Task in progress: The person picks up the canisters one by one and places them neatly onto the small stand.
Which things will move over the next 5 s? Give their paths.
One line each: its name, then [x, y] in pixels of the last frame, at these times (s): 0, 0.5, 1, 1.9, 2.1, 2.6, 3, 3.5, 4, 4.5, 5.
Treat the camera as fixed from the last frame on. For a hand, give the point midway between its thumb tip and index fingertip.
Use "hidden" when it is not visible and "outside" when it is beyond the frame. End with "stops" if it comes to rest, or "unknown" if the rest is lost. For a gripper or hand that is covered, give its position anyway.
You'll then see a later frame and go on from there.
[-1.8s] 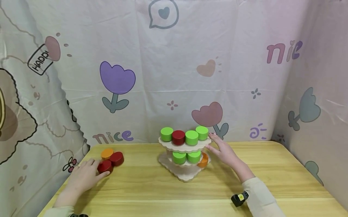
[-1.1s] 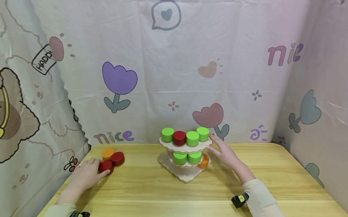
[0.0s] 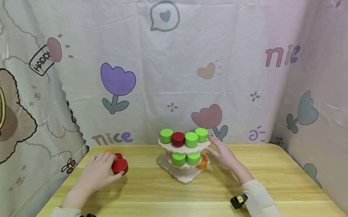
red round canister: [120, 167] [135, 170] [156, 173] [184, 179] [186, 179] [187, 177] [189, 176] [193, 174] [192, 173] stops
left hand: [114, 170] [130, 173] [151, 175] [180, 181] [181, 181] [182, 180] [185, 181] [187, 177] [192, 189] [191, 187] [181, 187]

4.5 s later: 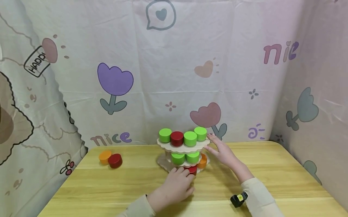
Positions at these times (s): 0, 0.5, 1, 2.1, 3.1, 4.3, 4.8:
red round canister: [115, 160] [115, 160] [115, 160] [115, 160] [119, 159] [142, 157] [160, 167]
left hand: [190, 186] [180, 187] [154, 177] [111, 160] [114, 160] [139, 158] [158, 168]

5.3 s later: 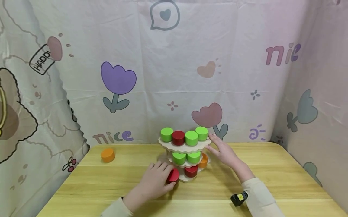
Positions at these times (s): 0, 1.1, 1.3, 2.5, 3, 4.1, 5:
left hand: [170, 177] [171, 176] [171, 174] [163, 172] [149, 160] [112, 146] [103, 154]

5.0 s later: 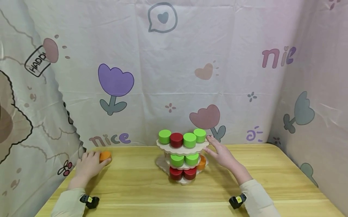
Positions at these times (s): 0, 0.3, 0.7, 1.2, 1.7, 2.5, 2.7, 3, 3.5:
orange round canister: [105, 157] [105, 158] [107, 160] [112, 158] [123, 153] [145, 160] [152, 164] [157, 167] hidden
left hand: [100, 157] [98, 158] [100, 160] [105, 158] [117, 155] [140, 161] [147, 165] [153, 168] unknown

